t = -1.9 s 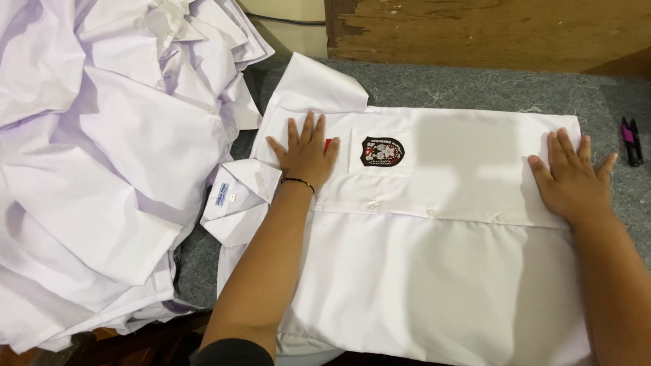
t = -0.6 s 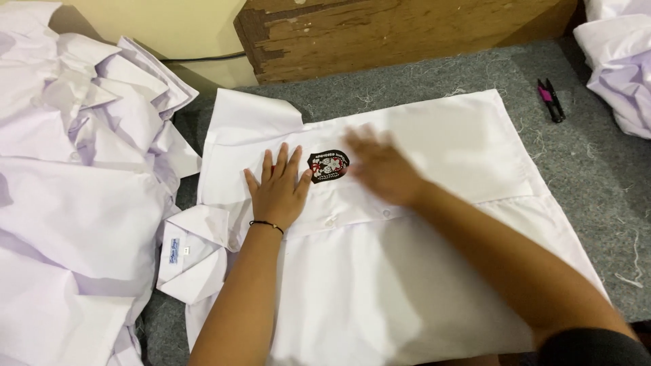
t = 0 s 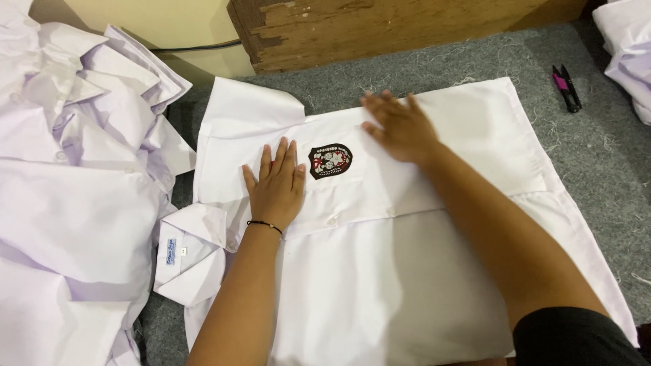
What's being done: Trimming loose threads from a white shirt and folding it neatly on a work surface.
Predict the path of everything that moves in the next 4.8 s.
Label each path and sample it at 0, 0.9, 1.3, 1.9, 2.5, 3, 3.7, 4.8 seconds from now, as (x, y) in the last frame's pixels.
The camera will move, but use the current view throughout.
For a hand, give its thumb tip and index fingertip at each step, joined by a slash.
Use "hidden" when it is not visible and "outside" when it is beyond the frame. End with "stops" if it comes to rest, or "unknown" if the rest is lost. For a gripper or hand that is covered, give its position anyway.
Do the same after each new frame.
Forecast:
white short-sleeved shirt with badge and flag patch: (376, 216) (376, 217) (381, 216) (378, 215) (389, 213) (404, 213) (400, 212) (385, 218)
left hand: (301, 166)/(293, 146) (299, 165)/(294, 144) (299, 165)/(294, 143) (303, 166)/(294, 145) (402, 186)/(404, 149) (464, 170)/(448, 137) (463, 175)/(438, 139) (454, 180)/(434, 145)
right hand: (362, 124)/(364, 102) (376, 170)/(368, 135) (477, 135)/(477, 106) (402, 156)/(401, 126) (463, 142)/(466, 107) (467, 129)/(458, 103) (440, 146)/(431, 118) (508, 145)/(510, 115)

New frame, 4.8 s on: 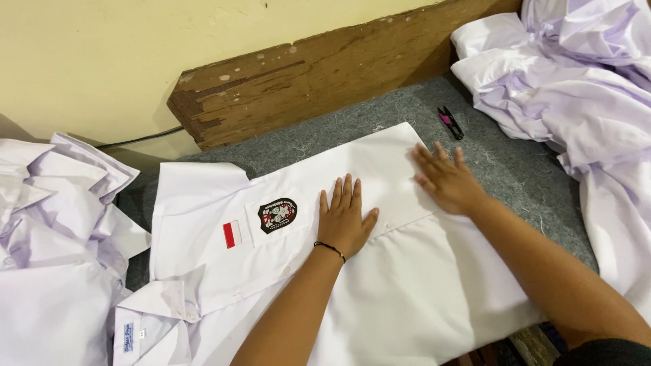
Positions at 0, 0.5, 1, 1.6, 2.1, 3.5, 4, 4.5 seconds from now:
right hand: (411, 173)/(409, 150) (373, 195)/(365, 172) (400, 150)/(405, 127) (386, 147)/(387, 130) (352, 188)/(347, 174) (390, 146)/(397, 126) (361, 183)/(355, 161) (393, 151)/(397, 129)

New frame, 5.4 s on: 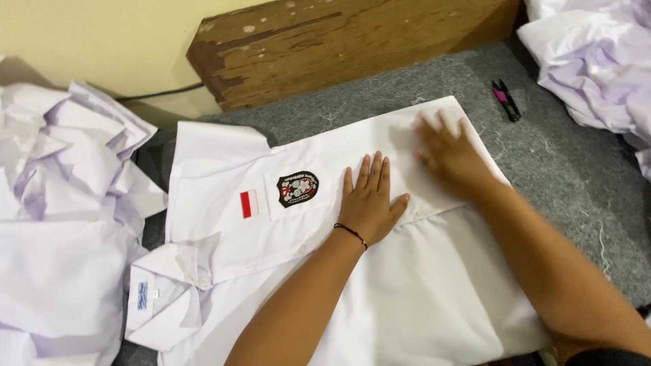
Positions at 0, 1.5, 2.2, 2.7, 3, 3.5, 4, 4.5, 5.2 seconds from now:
white short-sleeved shirt with badge and flag patch: (348, 236) (347, 237) (316, 277) (318, 285) (313, 290) (300, 301) (318, 272) (310, 284) (326, 263)
left hand: (407, 196)/(386, 162) (211, 186)/(187, 163) outside (262, 341)/(252, 287) outside outside/(247, 340) outside outside/(220, 338) outside
right hand: (420, 156)/(416, 125) (419, 154)/(417, 129) (265, 350)/(236, 316) outside outside outside (238, 360)/(223, 314) outside (209, 292)/(220, 274)

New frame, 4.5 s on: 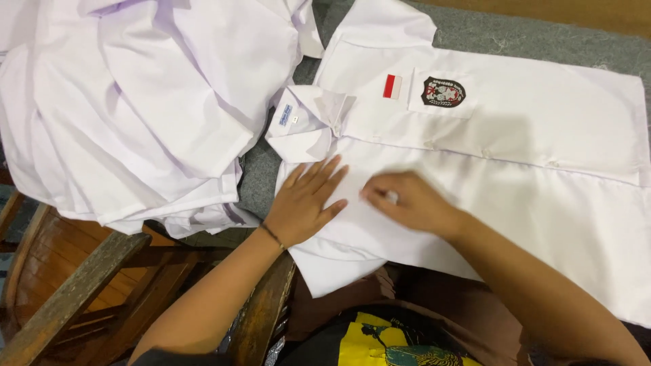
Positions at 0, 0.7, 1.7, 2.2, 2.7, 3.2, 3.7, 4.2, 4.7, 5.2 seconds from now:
white short-sleeved shirt with badge and flag patch: (464, 153) (469, 152) (476, 158) (478, 157) (475, 159) (478, 158) (475, 157) (480, 155) (485, 156) (477, 154)
left hand: (348, 202)/(348, 169) (320, 174)/(320, 176) (345, 132)/(346, 117) (342, 133)/(344, 117) (343, 131)/(344, 116) (344, 131)/(345, 117) (343, 133)/(344, 117) (340, 134)/(346, 114) (427, 183)/(425, 147) (318, 203)/(302, 170)
right hand: (366, 199)/(360, 197) (346, 134)/(356, 126) (392, 132)/(404, 133) (428, 143)/(442, 140) (470, 142)/(483, 148) (528, 140)/(535, 152) (563, 157)/(568, 172) (591, 181)/(603, 149) (499, 194)/(517, 154) (610, 214)/outside

